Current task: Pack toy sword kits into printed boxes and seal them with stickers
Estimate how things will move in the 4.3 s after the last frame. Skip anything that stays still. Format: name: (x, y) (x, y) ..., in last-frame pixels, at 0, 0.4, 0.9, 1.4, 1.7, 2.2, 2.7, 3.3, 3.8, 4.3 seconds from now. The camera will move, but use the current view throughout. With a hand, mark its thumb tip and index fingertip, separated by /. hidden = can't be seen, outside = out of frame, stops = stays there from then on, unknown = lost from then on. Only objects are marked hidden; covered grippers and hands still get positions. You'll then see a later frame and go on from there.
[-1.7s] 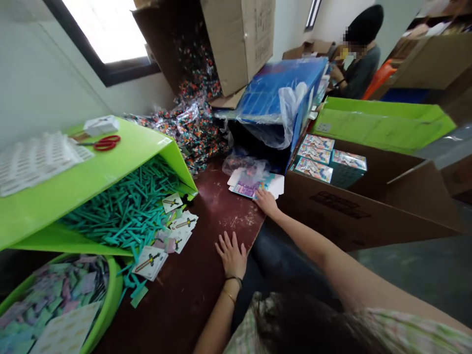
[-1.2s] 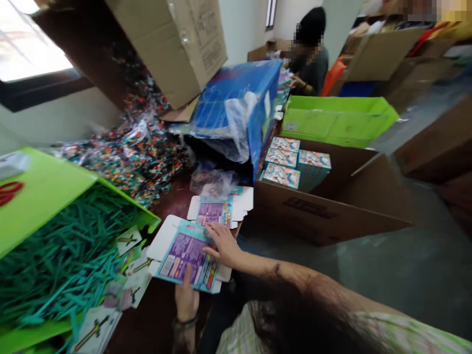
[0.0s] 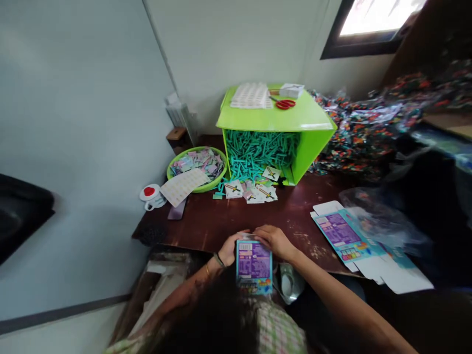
printed teal and purple toy box: (254, 265) (254, 264) (256, 263) (239, 218) (228, 214) (227, 209) (224, 211) (222, 205) (225, 215) (223, 211)
white sword picture card: (254, 195) (254, 195) (254, 195) (254, 195) (268, 208) (279, 239) hidden hidden hidden hidden
small pink packet: hidden hidden hidden hidden hidden (255, 191) (253, 191) (229, 204) stops
left hand: (245, 236)/(249, 231) (241, 232)/(246, 227) (246, 242)/(247, 242) (227, 217)/(222, 205) (247, 246)/(240, 224) (231, 218)/(234, 212) (211, 209)/(217, 208) (208, 203)/(213, 203) (214, 212)/(217, 212) (206, 203)/(212, 205)
right hand: (253, 234)/(250, 236) (254, 236)/(248, 237) (260, 246)/(257, 235) (241, 218)/(239, 212) (267, 219)/(267, 210) (293, 242)/(289, 243) (243, 199)/(239, 198) (234, 203)/(230, 201) (267, 184)/(265, 179) (271, 174)/(270, 170)

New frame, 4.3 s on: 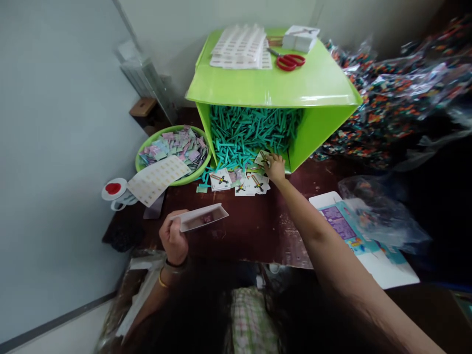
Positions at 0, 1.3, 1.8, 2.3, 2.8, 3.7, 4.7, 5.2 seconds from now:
printed teal and purple toy box: (203, 218) (209, 207) (209, 207) (209, 207) (209, 207) (209, 207) (210, 209) (218, 207)
teal T-shaped plastic tool: hidden (244, 212) (263, 216) (263, 211) (263, 206) (263, 232) (281, 221) (291, 232)
black plastic sword piece: (276, 168) (276, 168) (277, 171) (264, 207) (268, 213) hidden hidden hidden
clear bag of colorful bricks: hidden hidden hidden hidden hidden (293, 222) (276, 221) (282, 227)
left hand: (176, 216)/(186, 215) (244, 216)/(244, 210) (272, 210)/(269, 212) (267, 193)/(270, 196) (276, 204)/(275, 207) (270, 222)/(269, 228) (249, 234)/(248, 219) (250, 209)/(251, 201)
right hand: (263, 162)/(262, 157) (254, 202)/(250, 199) (285, 175)/(286, 169) (270, 215)/(268, 207) (352, 148)/(337, 153) (293, 225)/(287, 223) (275, 230)/(276, 221) (286, 242)/(284, 234)

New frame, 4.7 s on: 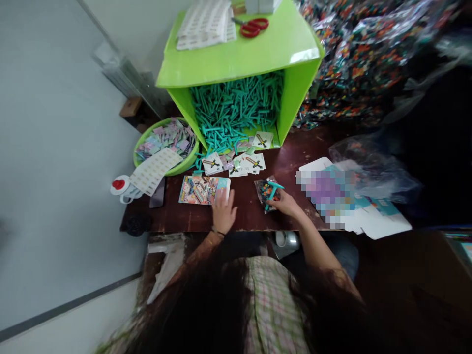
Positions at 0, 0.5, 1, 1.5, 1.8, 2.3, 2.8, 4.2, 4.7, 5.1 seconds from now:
printed teal and purple toy box: (204, 190) (212, 188) (216, 200) (219, 205) (220, 199) (223, 199) (222, 196) (251, 177) (251, 173) (249, 173)
teal T-shaped plastic tool: (272, 192) (279, 198) (257, 201) (248, 206) (237, 188) (261, 185) (241, 198) hidden hidden hidden
black plastic sword piece: hidden hidden hidden hidden hidden hidden (254, 189) (251, 166) (240, 173) (242, 170)
clear bag of colorful bricks: (265, 192) (268, 194) (250, 204) (243, 209) (245, 199) (248, 200) hidden hidden hidden hidden
left hand: (239, 206)/(237, 192) (238, 183)/(238, 176) (238, 182)/(241, 186) (199, 197)/(198, 189) (202, 198)/(197, 189) (203, 197)/(197, 189) (203, 195)/(197, 186) (242, 185)/(235, 171) (240, 186)/(236, 177) (239, 186)/(236, 176)
right hand: (266, 200)/(268, 192) (273, 207)/(272, 201) (257, 210)/(253, 204) (247, 215)/(244, 212) (242, 197)/(240, 187) (266, 188)/(270, 197) (254, 189)/(250, 186) (257, 185)/(249, 180) (246, 178)/(243, 180) (246, 173)/(242, 165)

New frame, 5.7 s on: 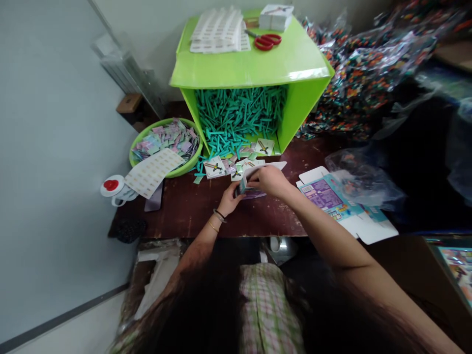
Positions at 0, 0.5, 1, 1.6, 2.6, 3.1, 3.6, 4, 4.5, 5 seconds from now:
printed teal and purple toy box: (256, 181) (258, 181) (260, 190) (254, 180) (260, 177) (261, 185) (260, 188) (255, 188) (251, 195) (243, 198)
black plastic sword piece: (257, 176) (259, 176) (259, 192) (259, 179) (261, 172) (260, 178) (259, 186) (257, 188) (249, 190) hidden
left hand: (246, 195)/(243, 183) (245, 191)/(241, 180) (245, 200)/(243, 191) (242, 195)/(239, 184) (252, 185)/(242, 167) (253, 191)/(245, 171) (249, 191)/(242, 174) (250, 181)/(240, 173) (238, 181)/(239, 173) (233, 184)/(232, 176)
right hand: (247, 184)/(249, 187) (281, 171)/(280, 165) (270, 191)/(267, 193) (276, 183)/(263, 175) (270, 182)/(269, 169) (253, 186)/(251, 181) unknown

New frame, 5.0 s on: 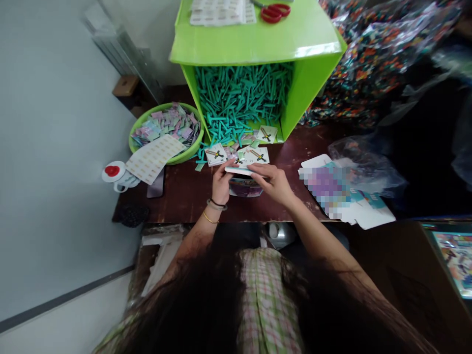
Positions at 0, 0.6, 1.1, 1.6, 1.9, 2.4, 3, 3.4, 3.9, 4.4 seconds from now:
printed teal and purple toy box: (245, 182) (241, 169) (247, 165) (259, 163) (260, 169) (267, 175) (253, 171) (260, 180) (252, 198) (246, 208)
left hand: (235, 168)/(234, 161) (226, 170)/(231, 168) (230, 167)/(239, 166) (240, 170)/(242, 167) (230, 166)/(232, 166) (245, 182)/(239, 179) (229, 183)/(229, 181) (241, 171)/(234, 162) (253, 176)/(252, 174) (245, 184)/(240, 191)
right hand: (250, 174)/(244, 170) (256, 187)/(264, 170) (274, 176)/(274, 164) (290, 173)/(297, 155) (289, 176)/(286, 169) unknown

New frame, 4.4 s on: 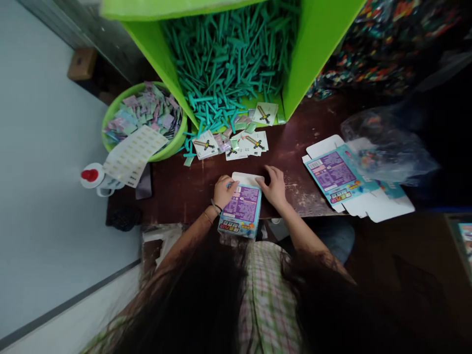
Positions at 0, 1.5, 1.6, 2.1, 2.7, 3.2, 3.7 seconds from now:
printed teal and purple toy box: (241, 207) (221, 199) (209, 179) (267, 197) (266, 183) (271, 172) (277, 185)
black plastic sword piece: hidden hidden (233, 176) (272, 185) (269, 183) hidden hidden
left hand: (239, 180)/(234, 188) (199, 184)/(196, 184) (180, 178)/(181, 179) (241, 203)/(224, 174) (250, 185)/(247, 172) (254, 163)/(254, 162) (258, 182)/(263, 177)
right hand: (255, 178)/(255, 179) (256, 199)/(262, 174) (263, 197)/(270, 173) (283, 179)/(267, 169) (287, 175)/(279, 161) (273, 161)/(280, 148) (269, 182)/(260, 176)

